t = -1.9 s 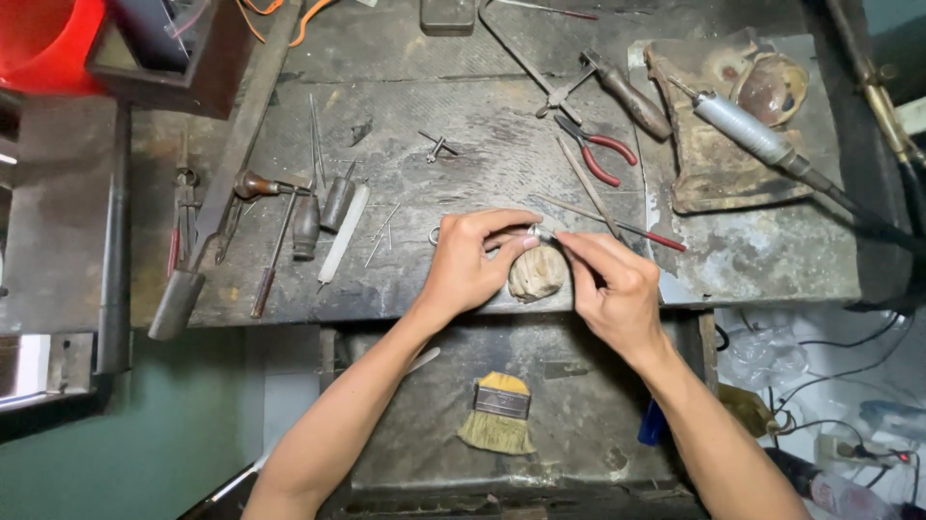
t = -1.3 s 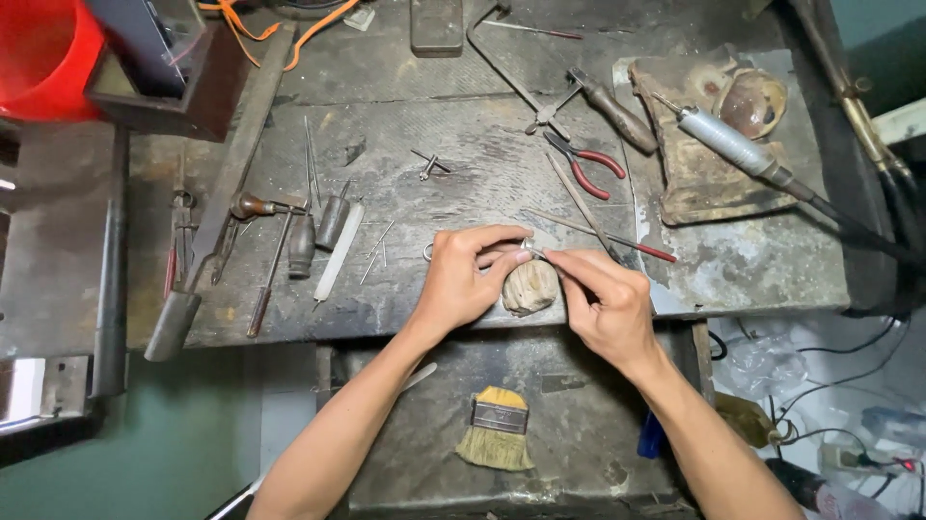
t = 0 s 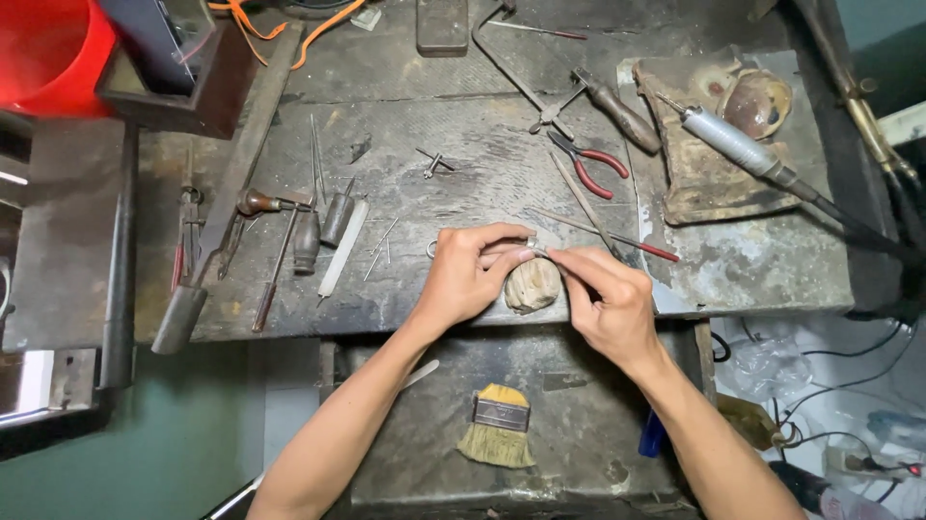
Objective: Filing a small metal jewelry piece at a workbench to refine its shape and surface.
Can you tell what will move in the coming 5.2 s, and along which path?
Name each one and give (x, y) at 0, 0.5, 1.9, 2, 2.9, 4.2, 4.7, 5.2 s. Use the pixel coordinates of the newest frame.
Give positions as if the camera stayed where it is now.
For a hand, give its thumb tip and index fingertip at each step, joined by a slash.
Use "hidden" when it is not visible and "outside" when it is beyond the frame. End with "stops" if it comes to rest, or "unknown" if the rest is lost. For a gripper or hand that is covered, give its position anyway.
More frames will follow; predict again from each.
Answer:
small silver ring: (531, 244) (532, 243) (521, 232) (522, 231) (519, 232) (518, 239) (510, 226) (517, 234)
left hand: (527, 251)/(533, 233) (527, 252)/(531, 231) (532, 244)/(522, 235) (531, 242)/(523, 237) (527, 244)/(521, 240) (522, 252)/(518, 235) (515, 241)/(517, 209) (517, 242)/(517, 236)
right hand: (563, 262)/(547, 259) (565, 263)/(548, 258) (572, 253)/(563, 235) stops

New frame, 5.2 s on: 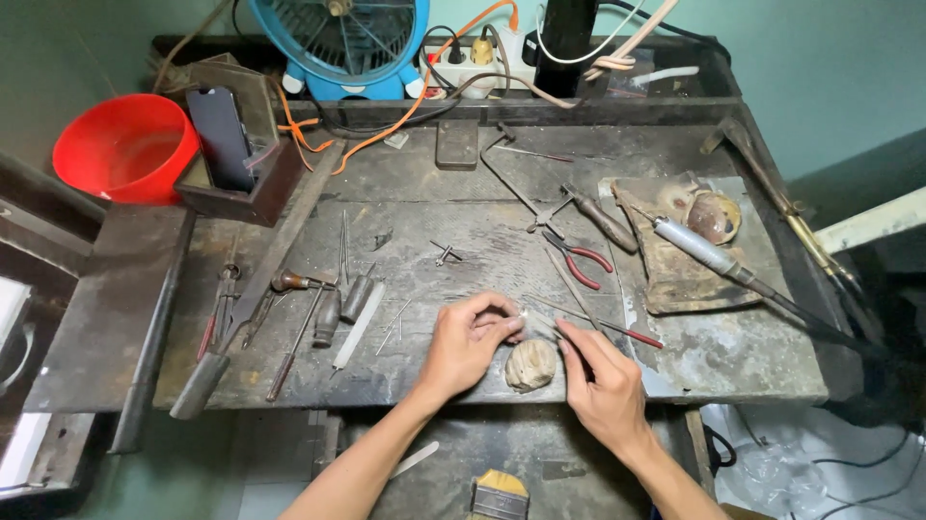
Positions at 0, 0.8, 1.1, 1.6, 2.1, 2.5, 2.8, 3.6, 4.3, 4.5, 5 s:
right hand: (566, 345)/(558, 322) (565, 343)/(556, 330) (560, 346)/(549, 333) stops

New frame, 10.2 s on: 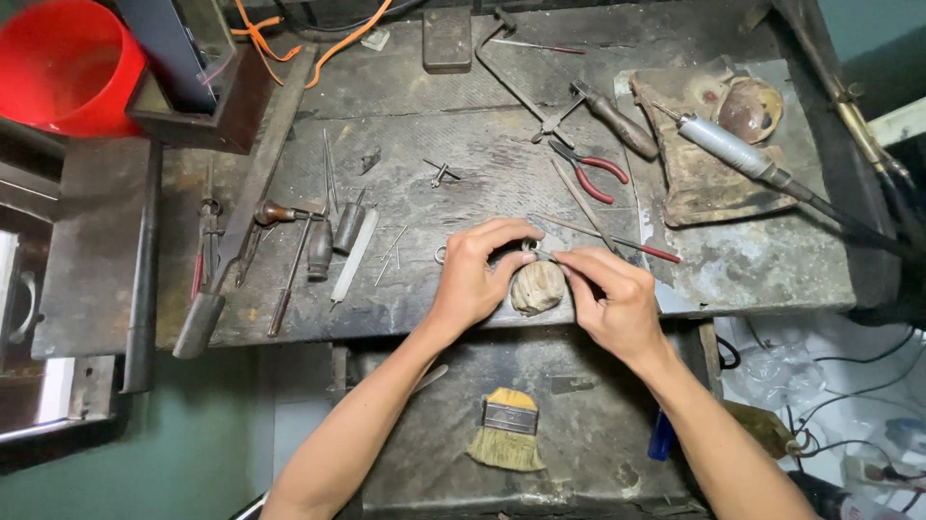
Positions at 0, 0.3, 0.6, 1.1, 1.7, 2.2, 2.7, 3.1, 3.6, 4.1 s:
small flat metal file: (547, 256) (548, 256) (548, 253) (549, 255) (552, 247) (551, 249) (558, 239) (553, 248) stops
left hand: (534, 251)/(541, 237) (536, 251)/(542, 235) (534, 250)/(541, 235) (535, 253)/(541, 235) (533, 253)/(539, 234) (533, 254)/(538, 234) (536, 253)/(523, 241) (533, 253)/(530, 231) (533, 254)/(538, 231) (534, 254)/(540, 234)
right hand: (565, 261)/(552, 258) (565, 263)/(552, 260) (564, 260)/(552, 259) (566, 262)/(553, 260) (570, 255)/(557, 252) (567, 257)/(554, 253) (577, 254)/(565, 244) (571, 260)/(558, 255) stops

